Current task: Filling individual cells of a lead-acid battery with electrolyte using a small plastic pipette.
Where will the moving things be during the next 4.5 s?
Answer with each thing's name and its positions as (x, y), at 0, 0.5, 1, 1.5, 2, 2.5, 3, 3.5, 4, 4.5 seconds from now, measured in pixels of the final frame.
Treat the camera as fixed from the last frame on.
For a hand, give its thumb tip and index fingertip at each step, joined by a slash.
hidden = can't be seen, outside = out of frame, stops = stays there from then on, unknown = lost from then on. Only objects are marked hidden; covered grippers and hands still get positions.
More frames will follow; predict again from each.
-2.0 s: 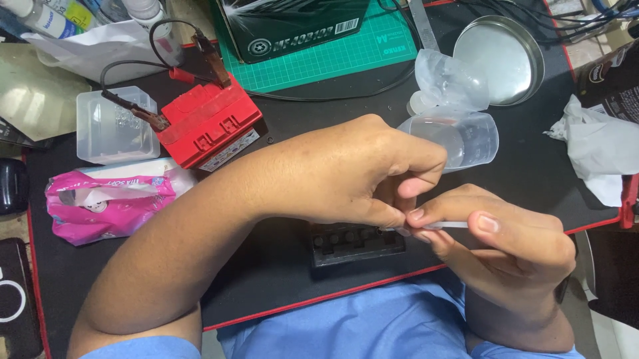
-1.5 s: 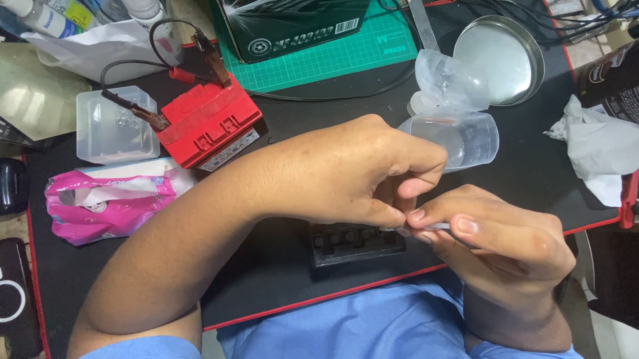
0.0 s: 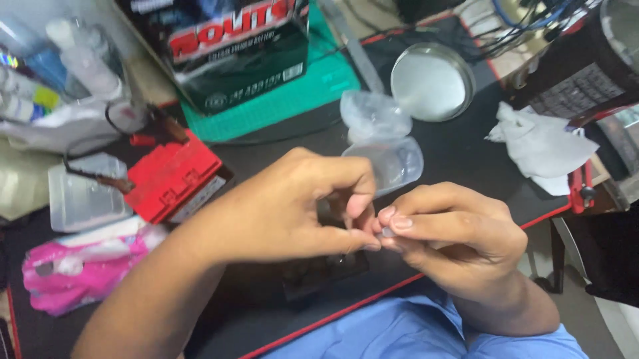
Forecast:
small clear plastic syringe: (385, 232) (445, 132) (415, 137) (410, 156) (403, 150) (386, 160) (387, 160) (393, 159) (396, 158) (401, 157)
translucent plastic container with flip lid: (385, 164) (385, 164) (385, 179) (384, 190) stops
left hand: (382, 248)/(344, 219) (388, 170)/(344, 158) (370, 227)/(373, 164) (362, 227)/(357, 201) (361, 233)/(372, 190) (356, 177)/(340, 181) (386, 169)/(391, 153) (386, 171)/(391, 157) (387, 171)/(391, 158) (390, 172)/(394, 162)
right hand: (386, 239)/(396, 227) (456, 115)/(476, 86) (435, 123)/(436, 105) (431, 157)/(420, 145) (413, 134)/(421, 126) (394, 145)/(405, 137) (386, 156)/(397, 151) (412, 157)/(414, 147) (413, 158)/(418, 148) (421, 149)/(426, 144)

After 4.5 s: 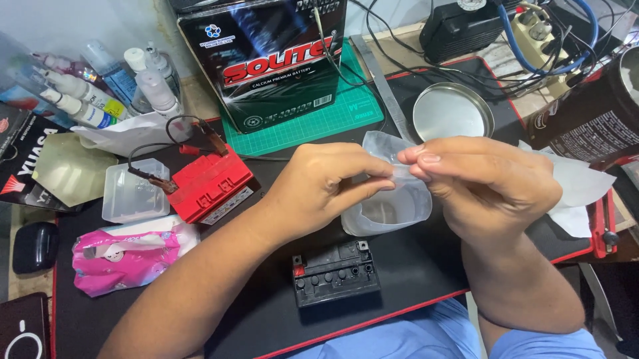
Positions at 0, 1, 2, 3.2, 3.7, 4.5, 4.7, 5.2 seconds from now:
small clear plastic syringe: (400, 174) (399, 174) (396, 168) (399, 182) (387, 179) (377, 154) (375, 151) (369, 153)
translucent plastic container with flip lid: (386, 206) (386, 206) (386, 206) (385, 206) (381, 204) (366, 179) stops
left hand: (391, 187)/(395, 178) (390, 187)/(392, 178) (389, 187)/(390, 181) (374, 249)/(382, 177) (371, 233)/(374, 184) (357, 201)/(357, 158) (356, 206)/(355, 156) (363, 217)/(337, 146)
right hand: (418, 167)/(423, 163) (414, 161)/(426, 146) (408, 164)/(426, 138) (413, 177)/(385, 142) (400, 178)/(376, 142) (392, 150)/(382, 107) (390, 146)/(392, 114) (382, 144)/(390, 118)

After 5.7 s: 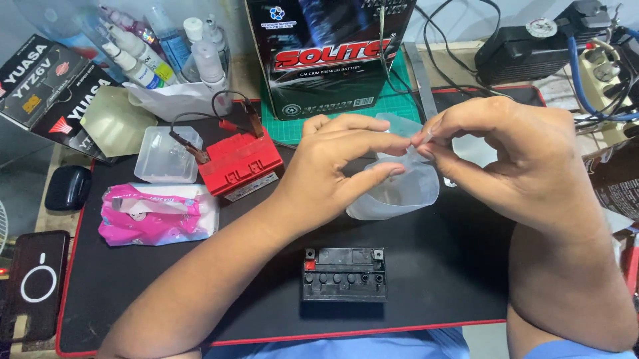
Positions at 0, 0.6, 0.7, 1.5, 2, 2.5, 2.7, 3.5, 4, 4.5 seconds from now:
small clear plastic syringe: (411, 153) (409, 147) (410, 146) (416, 146) (415, 146) (414, 146) (414, 146) (404, 146) (483, 222) (410, 268)
left hand: (399, 172)/(406, 153) (399, 162)/(406, 152) (400, 163)/(405, 153) (400, 164)/(406, 153) (400, 164)/(405, 152) (398, 165)/(404, 154) (399, 165)/(404, 154) (396, 163)/(394, 156) (373, 157)/(383, 153) (360, 161)/(382, 173)
right hand: (422, 147)/(434, 131) (425, 140)/(441, 117) (427, 138)/(441, 118) (447, 118)/(480, 102) (447, 116)/(479, 97) (446, 113)/(472, 97) (445, 115)/(473, 97) (392, 153)/(438, 96) (462, 230)/(475, 209) (460, 266)/(423, 261)

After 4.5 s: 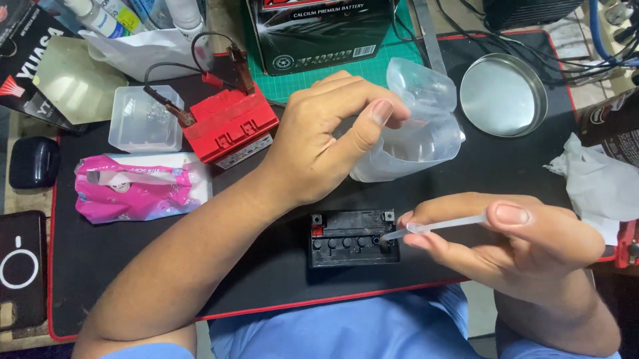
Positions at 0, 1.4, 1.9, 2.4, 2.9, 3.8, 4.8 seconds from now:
small clear plastic syringe: (421, 228) (407, 246) (402, 247) (399, 243) (396, 245) (393, 245) (388, 245)
left hand: (384, 107)/(402, 124) (331, 217)/(359, 214) (322, 209)/(349, 206) stops
right hand: (476, 224)/(436, 220) (401, 250)/(449, 238) (402, 250)/(446, 243) (399, 251)/(433, 242) (398, 250)/(424, 243) (397, 250)/(414, 245) (397, 251)/(403, 246)

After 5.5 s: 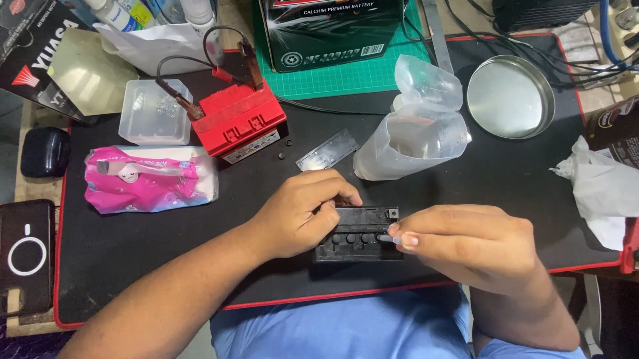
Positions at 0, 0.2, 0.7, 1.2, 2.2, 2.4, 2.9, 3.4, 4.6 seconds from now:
small clear plastic syringe: (393, 239) (408, 239) (527, 161) (475, 76) (456, 95) stops
left hand: (330, 203)/(354, 205) (332, 202)/(354, 206) (333, 188)/(356, 188) (472, 108)/(477, 82) (448, 109)/(449, 101) (446, 111)/(447, 100) (445, 111)/(443, 103) stops
right hand: (403, 250)/(406, 242) (421, 249)/(429, 238) (584, 159)/(633, 133) (471, 82)/(495, 51) (471, 78)/(478, 90) (469, 77)/(480, 87) (465, 73)/(481, 80) (474, 67)/(486, 77) (499, 53)/(470, 78)

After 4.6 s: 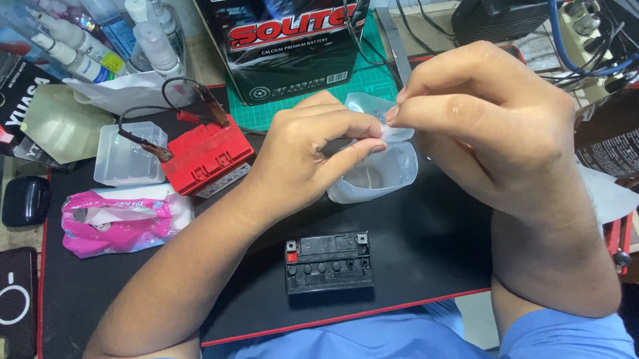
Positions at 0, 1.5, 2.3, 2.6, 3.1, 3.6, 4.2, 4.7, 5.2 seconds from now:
small clear plastic syringe: (390, 131) (390, 126) (390, 125) (391, 126) (393, 125) (394, 124) (395, 127) (388, 118) (507, 232)
left hand: (385, 146)/(381, 138) (384, 144)/(382, 136) (383, 143)/(384, 132) (383, 144)/(383, 135) (383, 144)/(382, 133) (382, 144)/(381, 136) (382, 146)/(381, 138) (382, 140)/(381, 128) (341, 119)/(348, 128)
right hand: (414, 94)/(392, 118) (397, 116)/(416, 80) (394, 114)/(429, 82) (397, 112)/(435, 79) (414, 102)/(439, 77) (421, 96)/(446, 76) (407, 113)/(445, 71) (382, 124)/(468, 52) (470, 257)/(522, 231)

